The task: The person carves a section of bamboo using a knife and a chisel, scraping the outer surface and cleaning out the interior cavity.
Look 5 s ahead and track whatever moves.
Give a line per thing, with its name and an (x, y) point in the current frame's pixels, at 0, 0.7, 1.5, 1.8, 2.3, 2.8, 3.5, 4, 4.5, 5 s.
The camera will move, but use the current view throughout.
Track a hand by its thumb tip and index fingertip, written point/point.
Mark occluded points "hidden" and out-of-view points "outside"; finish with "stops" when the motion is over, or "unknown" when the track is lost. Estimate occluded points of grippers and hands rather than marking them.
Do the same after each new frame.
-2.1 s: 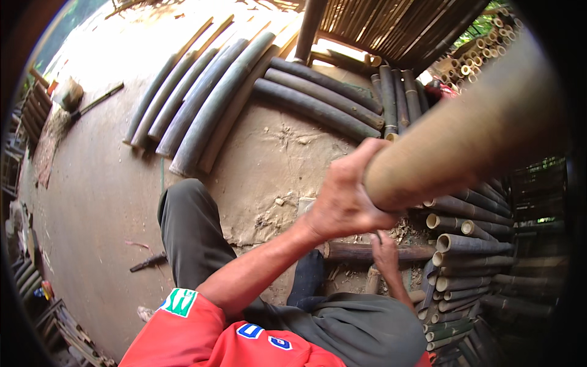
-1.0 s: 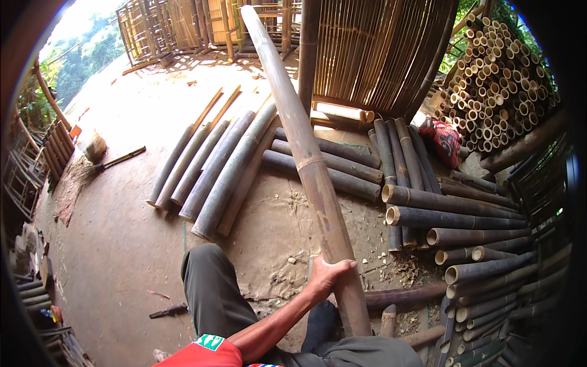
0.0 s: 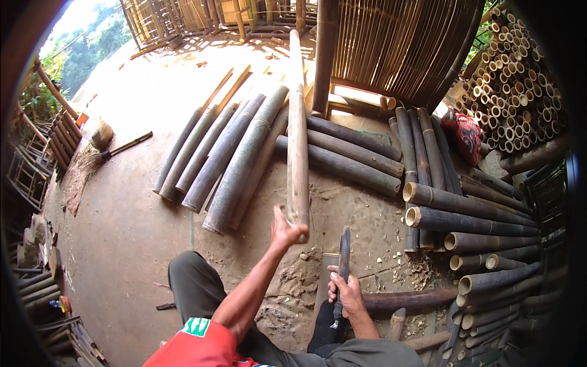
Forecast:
long pale bamboo pole: (297, 138) (289, 161) stops
long-bladed knife: (344, 261) (352, 262) (310, 229) (320, 232) (320, 251) stops
frayed bamboo mallet: hidden hidden outside outside (452, 363) (416, 256) (397, 253) (396, 253) (367, 262) (367, 265)
left hand: (305, 229)/(282, 206) (328, 287)/(335, 264) (301, 248)/(301, 249) (307, 243)/(302, 245) (311, 250)/(296, 248) (311, 252)/(296, 251) (311, 254)/(297, 251) stops
right hand: (331, 275)/(328, 271) (348, 272)/(347, 260) outside outside outside (410, 292)/(407, 271) (396, 283)/(399, 253) (394, 280)/(398, 250) (364, 278)/(370, 255) (360, 279)/(368, 256)

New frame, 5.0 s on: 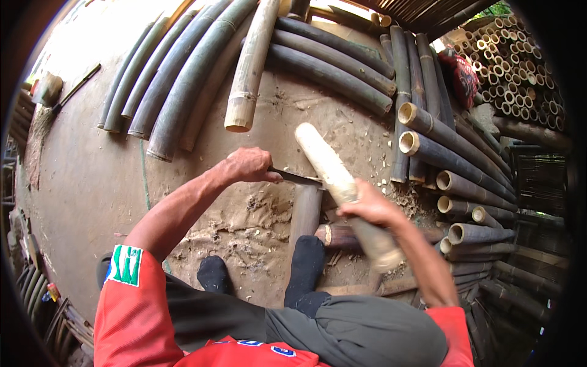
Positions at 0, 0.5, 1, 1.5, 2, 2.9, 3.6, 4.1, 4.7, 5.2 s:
long-bladed knife: (288, 175) (284, 179) (305, 153) (276, 218) (276, 218) (275, 216) (274, 215) (271, 213) (282, 248) (288, 176)
frayed bamboo mallet: (347, 193) (333, 198) (385, 198) (365, 197) (359, 201) (338, 225) (320, 274) (332, 223) (345, 172) (375, 180)
left hand: (276, 181)/(259, 173) (271, 186)/(254, 182) (284, 152)/(273, 146) (253, 220)/(247, 212) (253, 220)/(248, 214) (247, 213)/(245, 212) (248, 211)/(245, 209) (246, 210)/(245, 206) (259, 241)/(251, 232) (277, 179)/(259, 176)
right hand: (339, 210)/(347, 181) (331, 221)/(341, 192) (379, 231)/(375, 214) (359, 226)/(361, 203) (355, 232)/(365, 204) (358, 237)/(352, 217) (345, 246)/(339, 233) (352, 231)/(348, 215) (361, 222)/(372, 191) (368, 211)/(376, 183)

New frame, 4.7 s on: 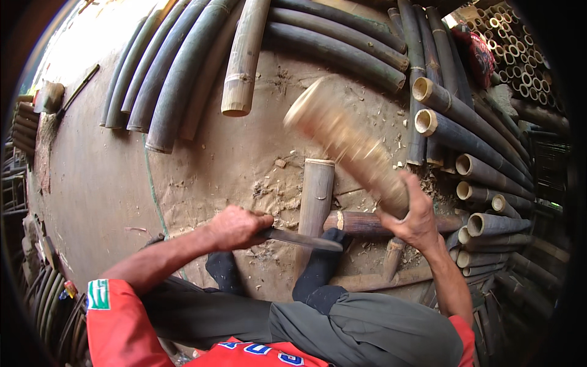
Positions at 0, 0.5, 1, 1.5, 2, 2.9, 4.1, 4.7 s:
long-bladed knife: (293, 238) (300, 159) (294, 161) (293, 162) (290, 163) (289, 164) (285, 200) (289, 200)
frayed bamboo mallet: (362, 156) (396, 166) (390, 161) (394, 143) (405, 130) (353, 175) (348, 211) (341, 246)
left hand: (269, 230)/(261, 220) (287, 163)/(268, 160) (277, 166)/(262, 162) (277, 167)/(258, 162) (276, 166)/(259, 160) (276, 173)/(257, 171) (256, 200)/(254, 200) (255, 198)/(254, 196)
right hand: (379, 212)/(392, 178) (387, 201)/(396, 169) (382, 209)/(401, 165) (387, 185)/(397, 142) (400, 178)/(409, 129) (352, 203)/(363, 173) (372, 215)/(365, 193) (361, 221)/(357, 209)

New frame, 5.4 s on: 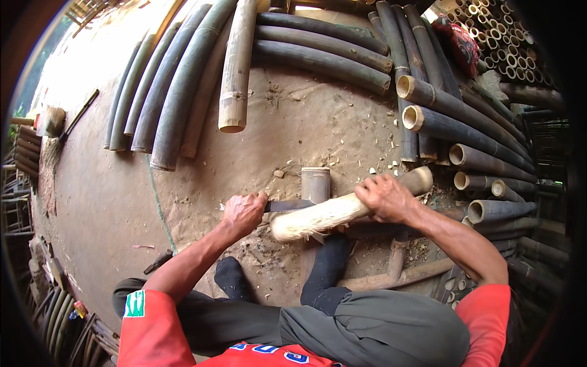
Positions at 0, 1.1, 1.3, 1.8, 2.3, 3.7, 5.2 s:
long-bladed knife: (284, 206) (284, 178) (279, 151) (282, 174) (281, 175) (298, 176) (277, 205)
frayed bamboo mallet: (349, 207) (351, 160) (383, 163) (367, 174) (350, 161) (370, 178) (332, 188)
left hand: (259, 206)/(258, 202) (272, 192)/(270, 188) (273, 169)/(263, 172) (269, 181)/(247, 179) (267, 181)/(247, 179) (287, 181)/(266, 181) (252, 206)/(245, 203)
right hand: (366, 216)/(360, 202) (372, 213)/(379, 179) (375, 202)/(381, 169) (360, 211)/(371, 176) (347, 202)/(360, 167) (360, 205)/(386, 168) (347, 223)/(351, 184)

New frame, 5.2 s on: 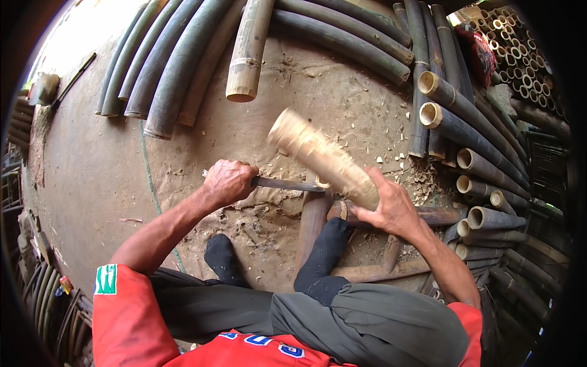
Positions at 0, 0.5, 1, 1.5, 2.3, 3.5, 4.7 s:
long-bladed knife: (280, 184) (279, 184) (277, 182) (278, 180) (289, 155) (286, 156) (282, 180)
frayed bamboo mallet: (344, 174) (330, 227) (343, 200) (322, 231) (389, 162) (335, 175) (342, 192)
left hand: (253, 183)/(246, 178) (246, 179)/(245, 178) (246, 176)/(244, 174) (247, 174)/(247, 173) (277, 160)/(251, 156) (273, 161)/(249, 154) (250, 177)/(251, 174)
right hand: (354, 213)/(363, 172) (353, 221)/(342, 193) (354, 206)/(344, 184) (348, 222)/(334, 199) (377, 188)/(396, 152) (334, 188)/(345, 144) (359, 205)/(343, 178)

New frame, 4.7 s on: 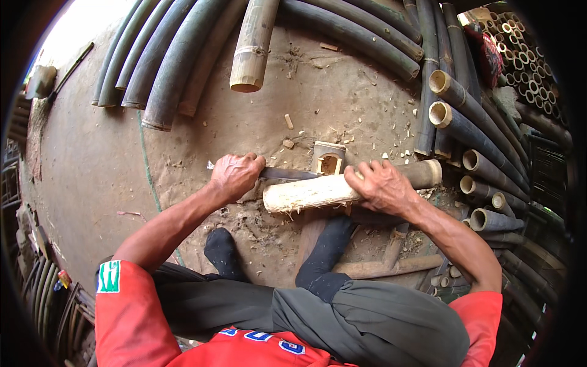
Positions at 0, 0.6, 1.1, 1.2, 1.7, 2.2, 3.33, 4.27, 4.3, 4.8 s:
long-bladed knife: (284, 173) (286, 172) (297, 149) (294, 151) (290, 153) (297, 179) (312, 152) (308, 173) (307, 174) (302, 182)
frayed bamboo mallet: (347, 188) (336, 214) (390, 143) (390, 149) (361, 159) (379, 158) (394, 157) (401, 174) (399, 172) (354, 208)
left hand: (252, 170)/(252, 167) (253, 165)/(254, 162) (280, 158)/(259, 153) (278, 157)/(255, 153) (273, 158)/(252, 153) (286, 182)/(263, 174) (297, 159)/(275, 153) (284, 172)/(276, 162) (283, 175)/(276, 165) (270, 176)/(266, 175)
right hand: (362, 201)/(348, 174) (351, 201)/(341, 183) (378, 169)/(395, 138) (377, 173)/(396, 139) (356, 190)/(373, 144) (372, 182)/(388, 143) (377, 182)/(397, 150) (392, 192)/(399, 165) (390, 192)/(397, 164) (373, 212)/(360, 179)

